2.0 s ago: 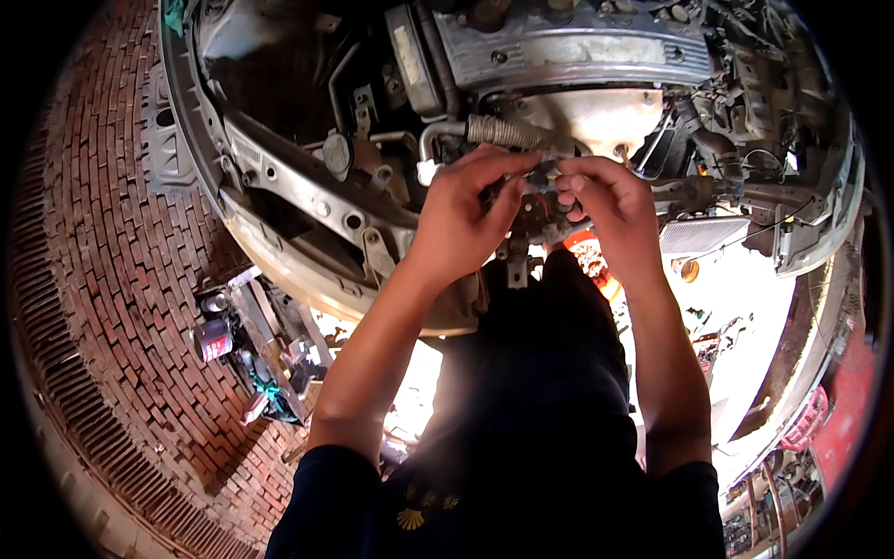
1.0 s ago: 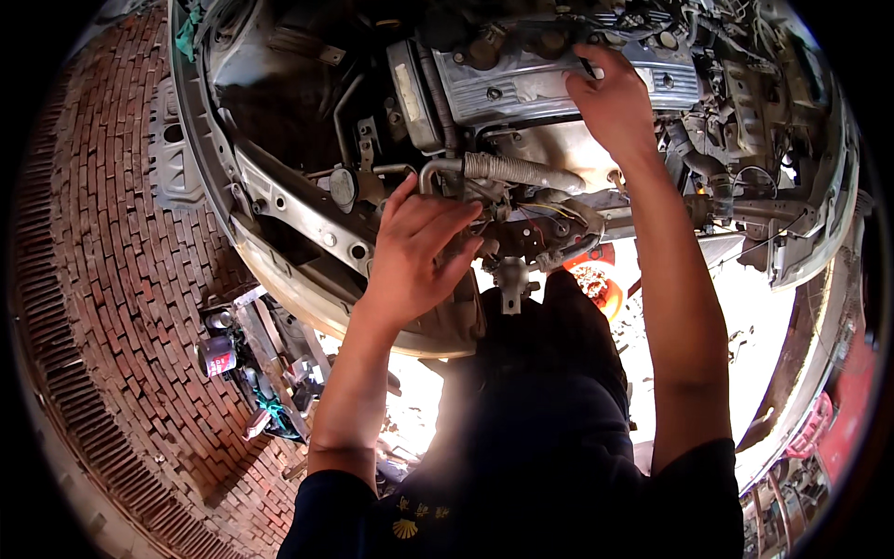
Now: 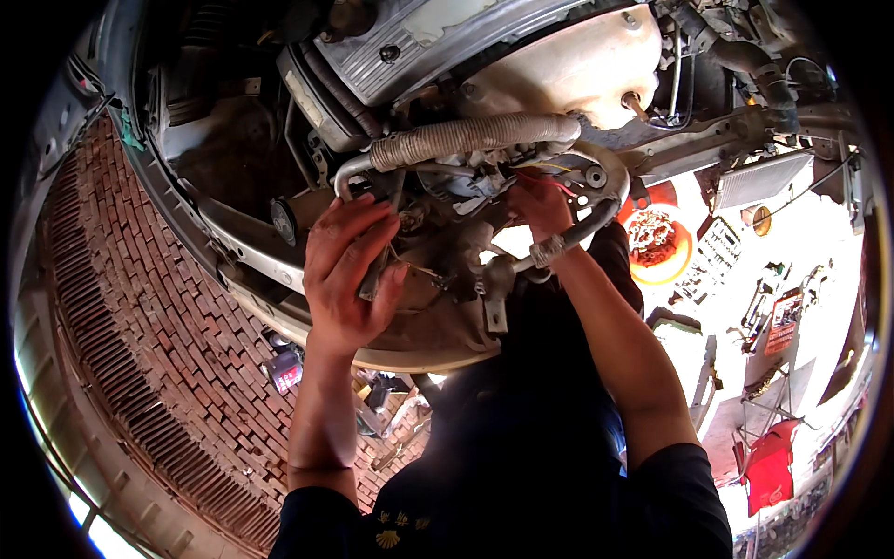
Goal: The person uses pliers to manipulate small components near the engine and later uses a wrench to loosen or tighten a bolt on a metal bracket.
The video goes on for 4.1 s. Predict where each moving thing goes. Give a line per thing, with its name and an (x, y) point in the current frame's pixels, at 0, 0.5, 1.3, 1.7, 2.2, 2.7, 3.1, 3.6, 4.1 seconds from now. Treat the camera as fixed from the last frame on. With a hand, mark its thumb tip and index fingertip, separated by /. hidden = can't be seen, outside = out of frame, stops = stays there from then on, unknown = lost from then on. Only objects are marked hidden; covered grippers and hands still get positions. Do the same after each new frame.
black connector with yellow wire: (520, 177) (506, 170) (493, 166) (496, 167) (492, 171) (499, 173) (617, 214) (711, 225) (730, 225)
left hand: (405, 261)/(391, 220) (414, 278)/(386, 222) (503, 184)/(504, 160) (494, 177)/(479, 171) (489, 175)/(478, 175) (506, 172)/(502, 156) (508, 253)/(519, 190) (518, 426)/(545, 371) (556, 425)/(580, 377)
right hand: (508, 187)/(508, 177) (505, 179)/(497, 159) (492, 177)/(487, 162) (494, 177)/(490, 165) (496, 177)/(487, 167) (505, 187)/(500, 169) (599, 221)/(592, 211) (688, 237)/(675, 207) (701, 239)/(693, 210)

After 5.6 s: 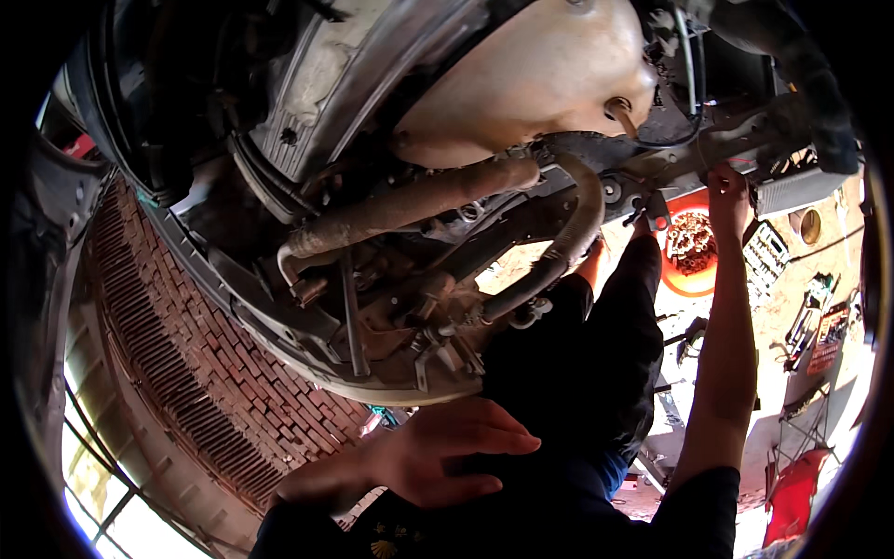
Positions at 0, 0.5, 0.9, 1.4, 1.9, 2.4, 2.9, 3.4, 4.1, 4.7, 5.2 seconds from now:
black connector with yellow wire: (712, 173) (717, 158) (715, 166) (717, 186) outside (251, 162) stops
long metal socket wrench: (351, 313) (351, 313) (351, 313) (351, 313) (351, 313) (351, 313) (351, 313) (369, 293) (419, 270) (439, 288) (448, 289)
left hand: (498, 485)/(531, 440) (468, 495)/(509, 454) (493, 492)/(539, 450) (484, 510)/(530, 474) (404, 544)/(423, 538) (370, 506)/(369, 500) (353, 404)/(361, 377) (417, 311)/(416, 278) (444, 277)/(447, 262) (449, 291)/(450, 264) (449, 298)/(451, 267)
right hand: (713, 172)/(716, 163) (712, 155)/(716, 157) (712, 164)/(718, 162) (726, 197)/(726, 187) outside (272, 138)/(274, 123) (386, 143)/(408, 129) (588, 281)/(590, 272) (473, 289)/(462, 265) (469, 300)/(463, 274) (479, 295)/(468, 273)

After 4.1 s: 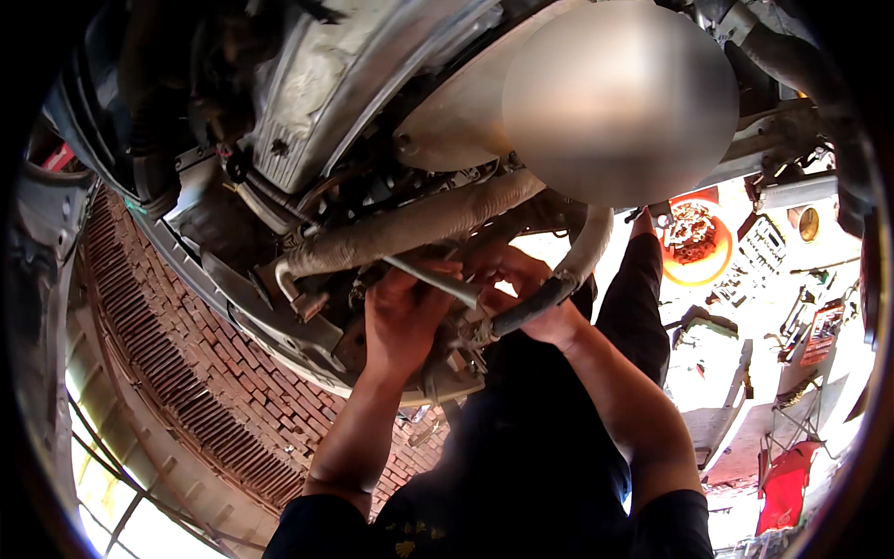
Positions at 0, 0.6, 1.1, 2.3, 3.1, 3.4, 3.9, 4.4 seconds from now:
long metal socket wrench: (426, 277) (447, 295) (456, 295) hidden (457, 225) (460, 228) stops
left hand: (450, 281)/(454, 267) (456, 296)/(457, 270) (456, 303)/(458, 271) (442, 215)/(453, 196) (488, 226)/(501, 194) (487, 228)/(503, 191) (491, 238)/(500, 193) (496, 244)/(509, 200)
right hand: (481, 294)/(469, 269) (476, 304)/(469, 277) (485, 299)/(474, 275) (489, 212)/(478, 205) (499, 216)/(491, 219) (499, 220)/(489, 222) (502, 219)/(486, 222) (489, 233)/(478, 229)

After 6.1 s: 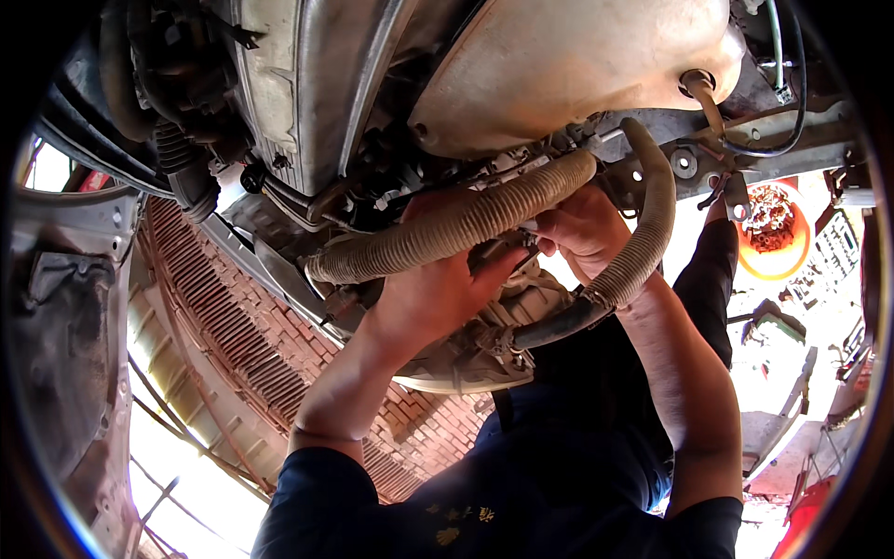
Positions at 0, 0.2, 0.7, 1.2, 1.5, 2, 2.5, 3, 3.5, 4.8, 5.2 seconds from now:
long metal socket wrench: (500, 235) (500, 236) (504, 235) (504, 246) (508, 266) (509, 265) (511, 263) (512, 262) (520, 205) (495, 193) (505, 194)
left hand: (516, 260)/(505, 203) (515, 260)/(502, 208) (511, 256)/(503, 214) (512, 263)/(510, 222) (510, 289)/(518, 242) (494, 294)/(500, 258) (495, 278)/(500, 249) (510, 272)/(518, 234) (500, 281)/(501, 217) (442, 210)/(437, 198) (467, 212)/(459, 193)
right hand: (535, 218)/(514, 209) (535, 223)/(507, 208) (535, 230)/(511, 209) (530, 236)/(513, 220) (531, 268)/(526, 254) (527, 277)/(522, 260) (532, 270)/(523, 258) (532, 262)/(528, 252) (547, 215)/(539, 201) (544, 195)/(543, 184) (539, 198)/(540, 182)

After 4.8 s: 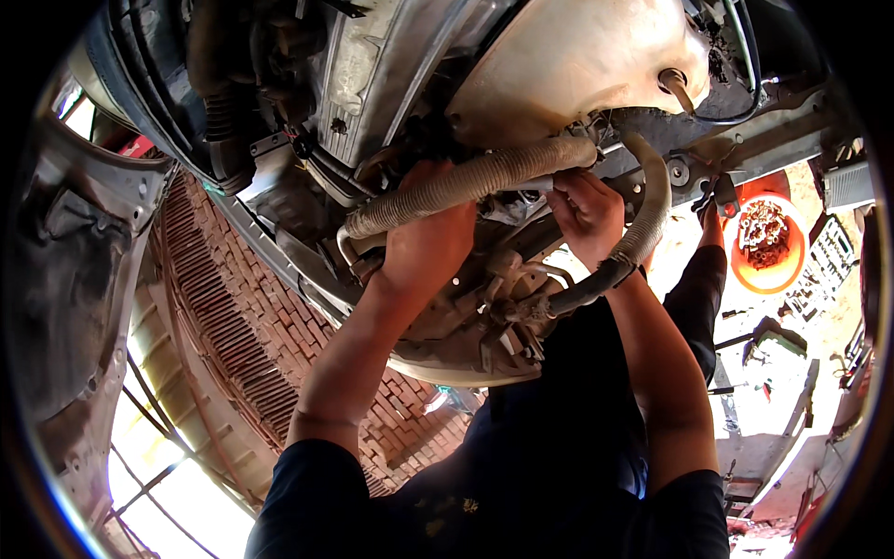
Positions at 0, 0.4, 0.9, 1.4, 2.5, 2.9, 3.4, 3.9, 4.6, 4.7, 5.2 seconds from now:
long metal socket wrench: (510, 186) (519, 187) (534, 190) hidden hidden hidden (511, 201) (496, 179) (507, 165) (508, 163) (518, 156)
left hand: (463, 198)/(460, 186) (486, 200)/(480, 182) (528, 182)/(526, 168) (524, 191)/(526, 178) (517, 208)/(514, 178) (534, 209)/(535, 170) (473, 282)/(468, 244) (391, 331)/(380, 307) (397, 338)/(383, 303) (399, 339)/(383, 303) (401, 344)/(382, 305)
right hand: (552, 192)/(552, 180) (548, 195)/(549, 180) (543, 197)/(540, 182) (537, 201)/(535, 187) (614, 244)/(610, 220) (538, 217)/(536, 204) (553, 193)/(549, 182) (556, 186)/(549, 164) (554, 187)/(556, 174) (555, 186)/(557, 174) (559, 177)/(558, 162)

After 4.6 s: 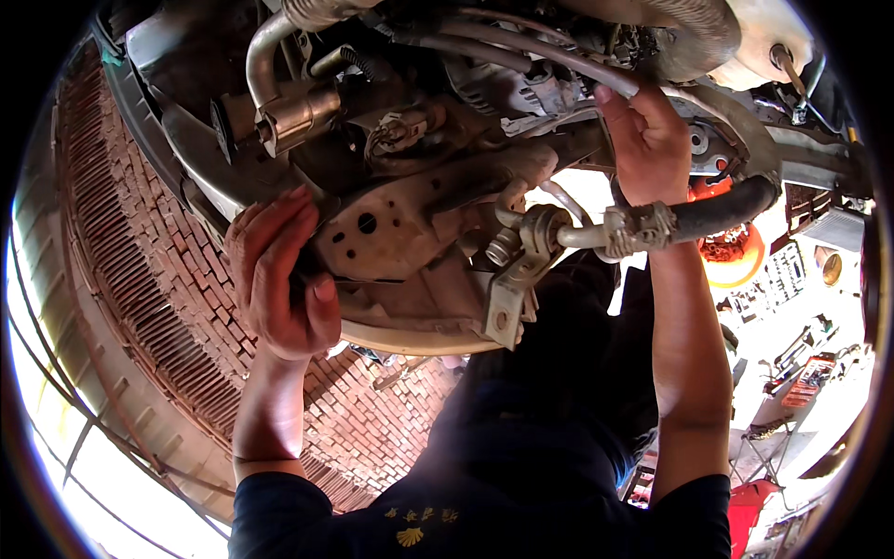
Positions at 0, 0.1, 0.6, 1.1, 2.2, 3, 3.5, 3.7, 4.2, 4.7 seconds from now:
long metal socket wrench: (538, 49) (541, 46) (555, 44) (559, 46) (559, 39) (547, 46) (538, 53) (536, 53) (530, 63) hidden
left hand: (327, 276)/(305, 207) (329, 278)/(305, 208) (334, 288)/(302, 211) (335, 299)/(304, 221) (342, 300)/(305, 219) (336, 297)/(299, 219) (332, 298)/(297, 220) (332, 297)/(296, 220) (333, 297)/(297, 219) (341, 298)/(307, 225)
right hand: (598, 94)/(600, 82) (600, 93)/(604, 81) (607, 86)/(608, 68) (605, 92)/(606, 75) (607, 87)/(611, 69) (608, 93)/(612, 73) (610, 97)/(614, 73) (610, 96)/(614, 74) (606, 100)/(609, 80) (561, 81)/(570, 55)

